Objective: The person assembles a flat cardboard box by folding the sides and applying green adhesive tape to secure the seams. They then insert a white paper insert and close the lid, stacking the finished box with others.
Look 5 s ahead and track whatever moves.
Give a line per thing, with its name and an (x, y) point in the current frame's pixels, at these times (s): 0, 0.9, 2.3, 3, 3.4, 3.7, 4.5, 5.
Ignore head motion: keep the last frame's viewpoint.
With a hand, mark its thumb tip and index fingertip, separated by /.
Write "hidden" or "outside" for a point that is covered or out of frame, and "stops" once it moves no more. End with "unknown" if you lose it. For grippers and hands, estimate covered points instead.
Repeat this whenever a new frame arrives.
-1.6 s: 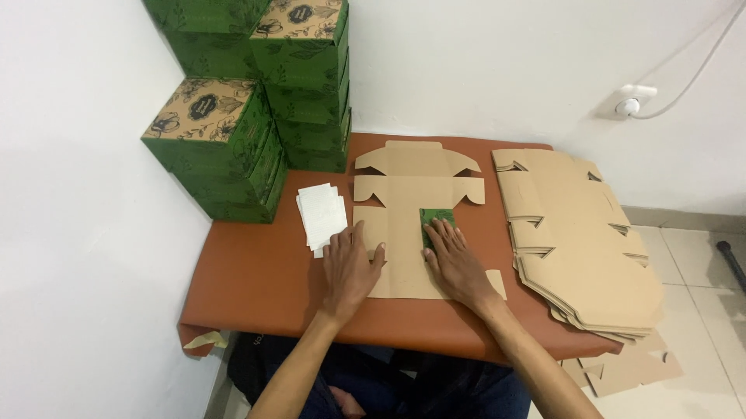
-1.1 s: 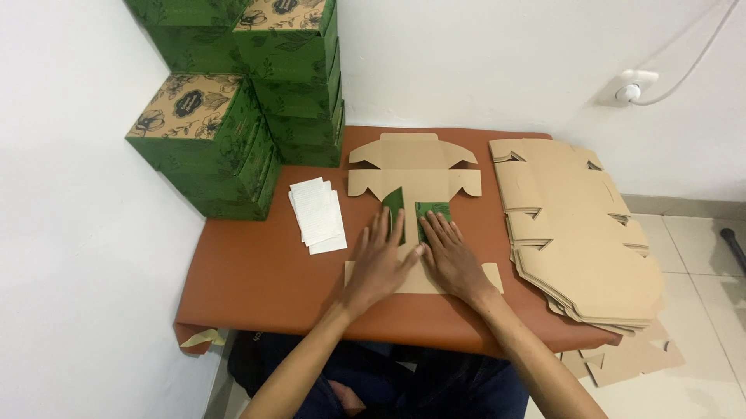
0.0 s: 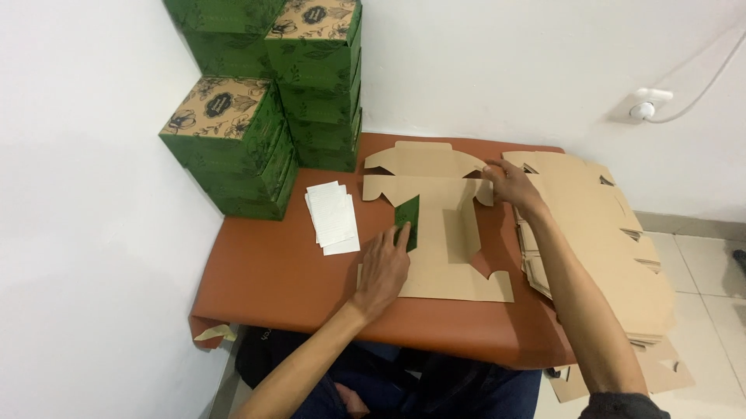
green and brown cardboard box: (436, 226) (462, 222) (461, 213) (458, 212) (454, 210) stops
left hand: (401, 253)/(409, 225) (423, 185)/(427, 180) (406, 239)/(412, 230) (438, 232)/(441, 216) (435, 241)/(439, 220) (436, 243)/(437, 221) (435, 244)/(433, 229) (436, 243)/(434, 229)
right hand: (484, 167)/(486, 159) (541, 260)/(548, 240) (450, 236)/(444, 232) (446, 243)/(438, 238) (442, 242)/(438, 230) (446, 246)/(438, 226) (484, 244)/(485, 241) (472, 240)/(469, 231)

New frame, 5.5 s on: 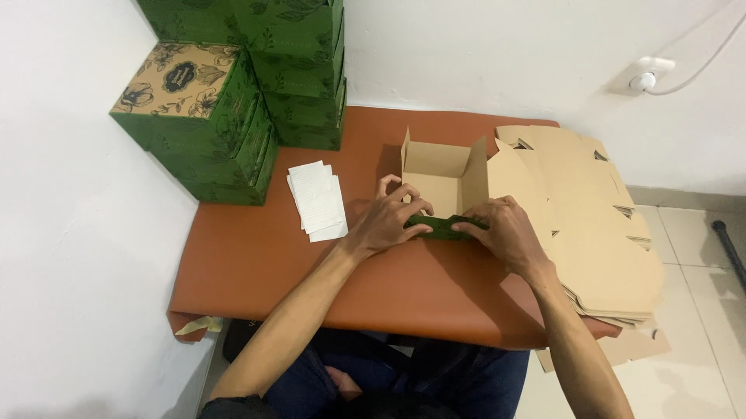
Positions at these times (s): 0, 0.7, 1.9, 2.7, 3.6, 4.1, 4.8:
green and brown cardboard box: (445, 192) (445, 190) (433, 217) (449, 212) (450, 194) stops
left hand: (430, 228)/(427, 212) (429, 227)/(427, 212) (391, 209)/(398, 193) (450, 247)/(446, 246) (444, 234)/(443, 224) (441, 228)/(458, 204) (440, 230)/(465, 198)
right hand: (457, 226)/(464, 222) (442, 235)/(447, 224) (484, 208)/(469, 201) (531, 250)/(498, 237) (485, 230)/(494, 215) (478, 225)/(485, 220) (479, 223)/(478, 219)

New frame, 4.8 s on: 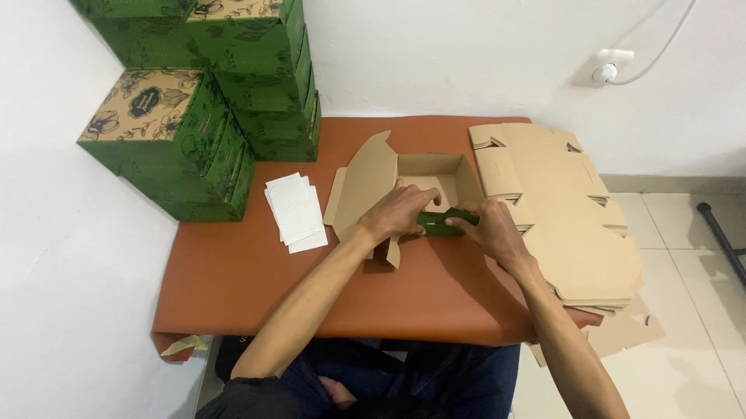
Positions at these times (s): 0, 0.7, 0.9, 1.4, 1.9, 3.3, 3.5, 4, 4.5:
left hand: (418, 232)/(440, 198) (419, 232)/(437, 203) (419, 231)/(437, 202) (422, 234)/(439, 201) (421, 237)/(439, 200) (423, 237)/(433, 204) (436, 238)/(443, 202) (395, 242)/(404, 243) (414, 221)/(415, 201)
right hand: (452, 222)/(451, 218) (447, 225)/(449, 221) (450, 227)/(453, 215) (462, 219)/(468, 213) (449, 225)/(454, 219) (441, 231)/(444, 216) (444, 228)/(446, 215) (435, 227)/(436, 205) (432, 229)/(433, 208)

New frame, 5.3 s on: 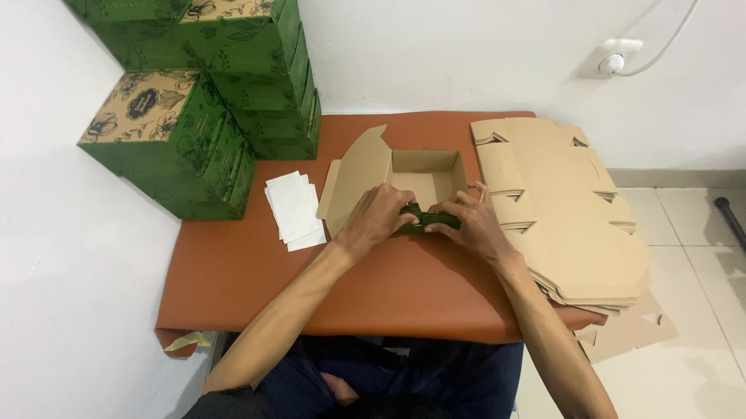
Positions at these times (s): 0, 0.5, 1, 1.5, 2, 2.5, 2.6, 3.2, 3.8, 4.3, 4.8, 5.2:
green and brown cardboard box: (414, 189) (413, 189) (414, 189) (413, 189) (415, 193) (408, 184) (410, 184) (410, 183) (410, 183) (410, 183) (405, 189) (408, 173)
white paper insert: (293, 206) (293, 206) (293, 206) (293, 206) (293, 206) (293, 206) (293, 206) (286, 203) (314, 208) (400, 179) (375, 190) (375, 190)
left hand: (411, 220)/(411, 207) (414, 224)/(411, 210) (410, 224)/(409, 218) (415, 223)/(412, 218) (396, 214)/(385, 222) (367, 194)/(372, 193) (369, 192)/(381, 185) (297, 211)/(272, 191) (333, 211)/(333, 172) (388, 167)/(386, 152) (352, 148)/(339, 145) (350, 146)/(338, 130)
right hand: (427, 228)/(432, 211) (426, 228)/(434, 214) (427, 227)/(436, 216) (427, 216)/(434, 215) (458, 175)/(454, 163) (454, 184)/(452, 172) (453, 185)/(454, 176) (387, 187)/(384, 180) (352, 184)/(346, 159) (441, 152)/(441, 142) (451, 146)/(474, 125) (471, 139)/(495, 110)

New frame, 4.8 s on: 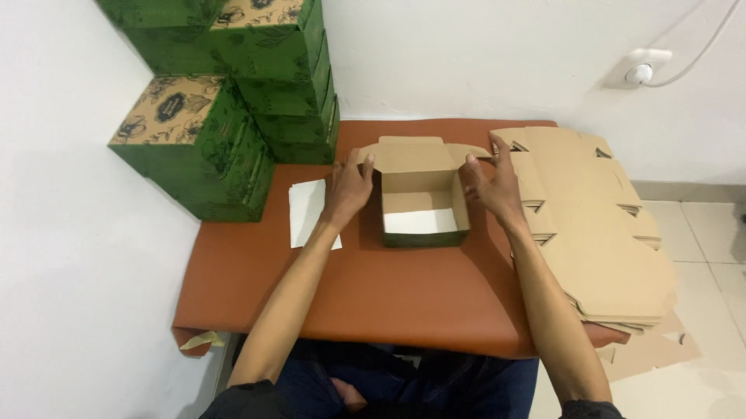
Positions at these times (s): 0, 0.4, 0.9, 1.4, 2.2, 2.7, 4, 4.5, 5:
green and brown cardboard box: (423, 198) (426, 182) (421, 177) (421, 180) stops
left hand: (371, 155)/(357, 151) (369, 153)/(358, 137) (374, 160)/(372, 150) (384, 173)/(386, 137) (385, 182)/(391, 150) (393, 212)/(395, 159) (396, 192)/(404, 166) (396, 195)/(406, 168) (398, 196)/(412, 170)
right hand: (472, 156)/(495, 135) (493, 150)/(518, 121) (474, 165)/(475, 168) (462, 170)/(472, 137) (467, 180)/(457, 153) (450, 202)/(451, 160) (448, 206)/(436, 179) (448, 198)/(436, 185) (444, 203)/(434, 174)

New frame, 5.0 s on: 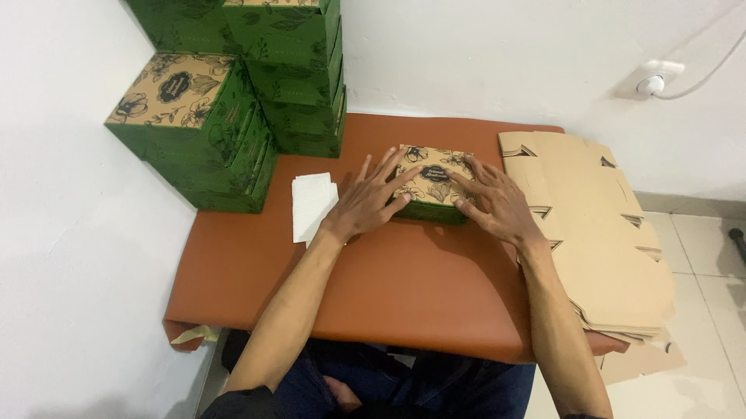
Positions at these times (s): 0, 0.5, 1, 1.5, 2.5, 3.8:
green and brown cardboard box: (435, 184) (432, 183) (433, 183) (435, 182) (435, 166) (142, 57)
left hand: (410, 196)/(425, 169) (412, 195)/(436, 176) (416, 194)/(436, 175) (417, 194)/(436, 173) (416, 203)/(410, 141) (225, 148)/(157, 98)
right hand: (455, 205)/(446, 175) (439, 196)/(438, 168) (444, 192)/(446, 162) (448, 191)/(452, 158) (450, 202)/(464, 139) (223, 87)/(207, 46)

